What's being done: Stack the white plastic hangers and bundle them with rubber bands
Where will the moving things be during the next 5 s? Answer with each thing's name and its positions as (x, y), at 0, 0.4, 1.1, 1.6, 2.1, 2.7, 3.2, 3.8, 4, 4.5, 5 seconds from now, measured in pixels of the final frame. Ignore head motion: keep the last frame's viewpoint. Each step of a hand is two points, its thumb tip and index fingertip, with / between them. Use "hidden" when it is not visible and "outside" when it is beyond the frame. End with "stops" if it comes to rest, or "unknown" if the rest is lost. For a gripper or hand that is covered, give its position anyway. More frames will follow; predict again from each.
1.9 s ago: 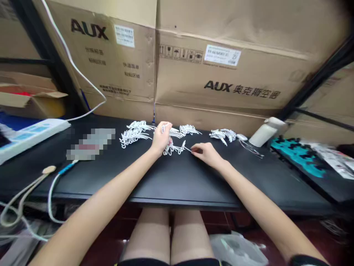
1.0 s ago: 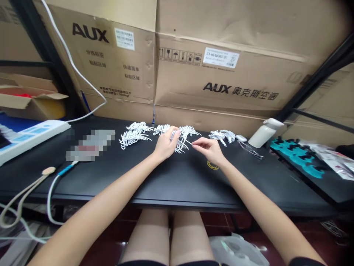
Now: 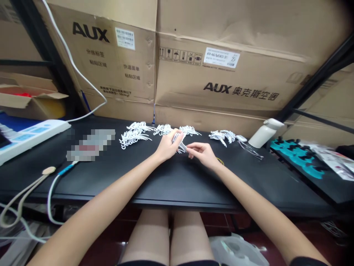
bunch of white plastic hangers: (178, 141) (179, 142) (171, 133) (169, 132) (174, 136) (175, 135) (179, 138) (180, 141) (181, 141) (170, 132) (169, 131)
white plastic hanger: hidden hidden hidden (182, 148) (194, 139) (196, 134) (185, 138) (184, 142) (184, 144) hidden hidden
left hand: (184, 135)/(184, 137) (188, 140)/(186, 137) (176, 127)/(175, 128) (172, 126)/(171, 128) (178, 132)/(177, 130) (180, 132)/(180, 129) (184, 136)/(184, 131) (186, 138)/(186, 135) (188, 140)/(186, 135) (175, 126)/(173, 128) (170, 124)/(169, 126)
right hand: (186, 150)/(185, 150) (186, 151)/(184, 155) (186, 151)/(183, 148) (189, 153)/(186, 151) (199, 145)/(199, 145) (201, 140)/(200, 140) (193, 145)/(191, 145) (191, 147)/(189, 147) (189, 149)/(188, 148) (185, 154)/(183, 140) (191, 151)/(189, 148)

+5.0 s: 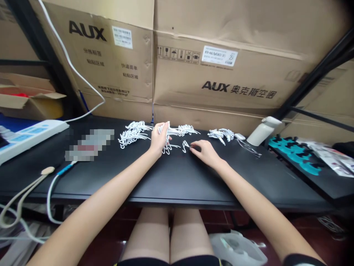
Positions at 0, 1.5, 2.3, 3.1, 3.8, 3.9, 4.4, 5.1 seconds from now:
bunch of white plastic hangers: (168, 131) (177, 138) (179, 139) (179, 140) (179, 140) (178, 139) (179, 140) (184, 147)
white plastic hanger: (186, 146) (194, 133) (184, 140) (184, 141) (184, 141) (186, 140) (183, 142) hidden
left hand: (169, 123)/(168, 126) (183, 135)/(181, 133) (183, 134)/(184, 135) (185, 135)/(184, 135) (187, 138)/(184, 134) (186, 137)/(183, 133) (187, 138)/(185, 134) (191, 145)/(191, 140)
right hand: (190, 150)/(188, 148) (199, 139)/(199, 139) (189, 145)/(188, 145) (190, 145)/(189, 146) (193, 145)/(190, 146) (193, 145)/(190, 146) (190, 147)/(188, 148) (186, 157)/(186, 156)

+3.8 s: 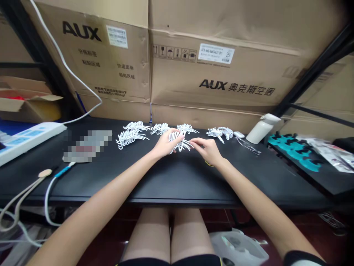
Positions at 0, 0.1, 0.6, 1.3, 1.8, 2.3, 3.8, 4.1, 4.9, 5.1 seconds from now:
bunch of white plastic hangers: (177, 139) (176, 138) (177, 139) (183, 146) (182, 149) (181, 150) (189, 150) stops
left hand: (185, 137)/(182, 133) (184, 136)/(181, 132) (185, 137)/(183, 133) (189, 144)/(189, 138) (192, 142)/(191, 144) (190, 141)/(190, 147) (189, 154)/(189, 146) (189, 152)/(191, 143) (193, 158)/(190, 152) (193, 156)/(189, 154)
right hand: (191, 144)/(188, 145) (191, 144)/(189, 144) (188, 146)/(187, 147) (184, 156)/(184, 155) (184, 154)/(186, 157) (182, 156)/(186, 157) (190, 154)/(187, 153) (191, 155)/(186, 151) (188, 162)/(194, 155) (188, 162)/(192, 152)

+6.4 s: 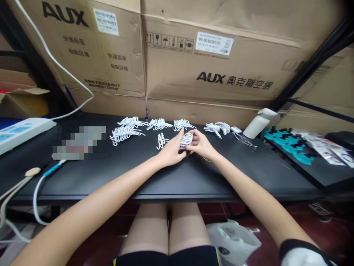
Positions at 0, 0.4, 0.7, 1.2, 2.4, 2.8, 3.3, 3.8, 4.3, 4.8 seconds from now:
bunch of white plastic hangers: (186, 140) (187, 143) (187, 145) (186, 148) (186, 151) (186, 151) (187, 151) (187, 151) (188, 153) (187, 150)
left hand: (186, 151)/(185, 129) (184, 153)/(185, 135) (182, 154)/(183, 135) (181, 156)/(186, 139) (183, 142)/(181, 139) (183, 144)/(183, 145) (183, 143)/(182, 142) (185, 144)/(184, 142) (194, 163)/(192, 146) (190, 158)/(188, 148)
right hand: (184, 148)/(188, 136) (192, 153)/(190, 140) (193, 153)/(190, 141) (193, 157)/(187, 142) (191, 146)/(191, 145) (192, 148)/(191, 146) (193, 147)/(192, 145) (193, 148)/(191, 146) (194, 157)/(190, 149) (189, 158)/(189, 149)

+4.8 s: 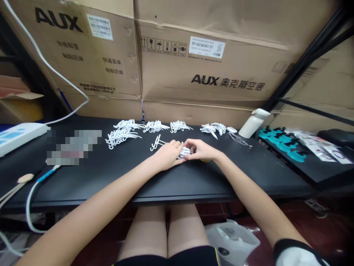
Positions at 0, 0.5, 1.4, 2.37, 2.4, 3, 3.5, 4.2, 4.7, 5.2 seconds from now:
bunch of white plastic hangers: (184, 151) (182, 153) (180, 150) (176, 151) (176, 150) (179, 148) (177, 150) stops
left hand: (186, 159)/(184, 149) (180, 161)/(183, 151) (176, 155)/(177, 150) (183, 142)/(187, 144) (183, 142)/(187, 144) (186, 156)/(184, 139) (180, 161)/(183, 145) (176, 157)/(180, 154) (176, 159)/(179, 154) (175, 163)/(179, 154)
right hand: (186, 160)/(186, 150) (184, 158)/(185, 151) (181, 151)/(181, 148) (184, 146)/(183, 140) (184, 147)/(183, 140) (184, 152)/(181, 138) (185, 152)/(181, 142) (182, 152)/(180, 146) (183, 154)/(182, 149) (182, 156)/(181, 149)

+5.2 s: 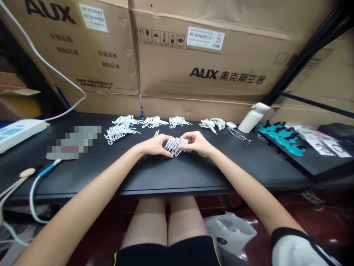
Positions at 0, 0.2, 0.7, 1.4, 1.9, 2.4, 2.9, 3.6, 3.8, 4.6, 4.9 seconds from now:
bunch of white plastic hangers: (175, 146) (175, 146) (175, 146) (175, 146) (176, 146) (176, 147) (175, 147) (175, 147) (175, 148) (169, 142) (168, 142)
left hand: (173, 158)/(177, 148) (169, 158)/(177, 147) (168, 155)/(177, 147) (167, 156)/(175, 144) (167, 155)/(174, 142) (167, 156)/(175, 143) (165, 155)/(174, 142) (170, 155)/(175, 146) (177, 157)/(177, 148) (178, 140)/(179, 140) (174, 131)/(179, 139)
right hand: (180, 151)/(179, 144) (180, 151)/(179, 144) (177, 149)/(178, 141) (175, 144)/(175, 141) (178, 146)/(176, 143) (177, 146)/(176, 143) (181, 152)/(178, 143) (179, 155)/(179, 140) (183, 154)/(184, 148) (181, 140)/(182, 136) (178, 141)/(178, 137)

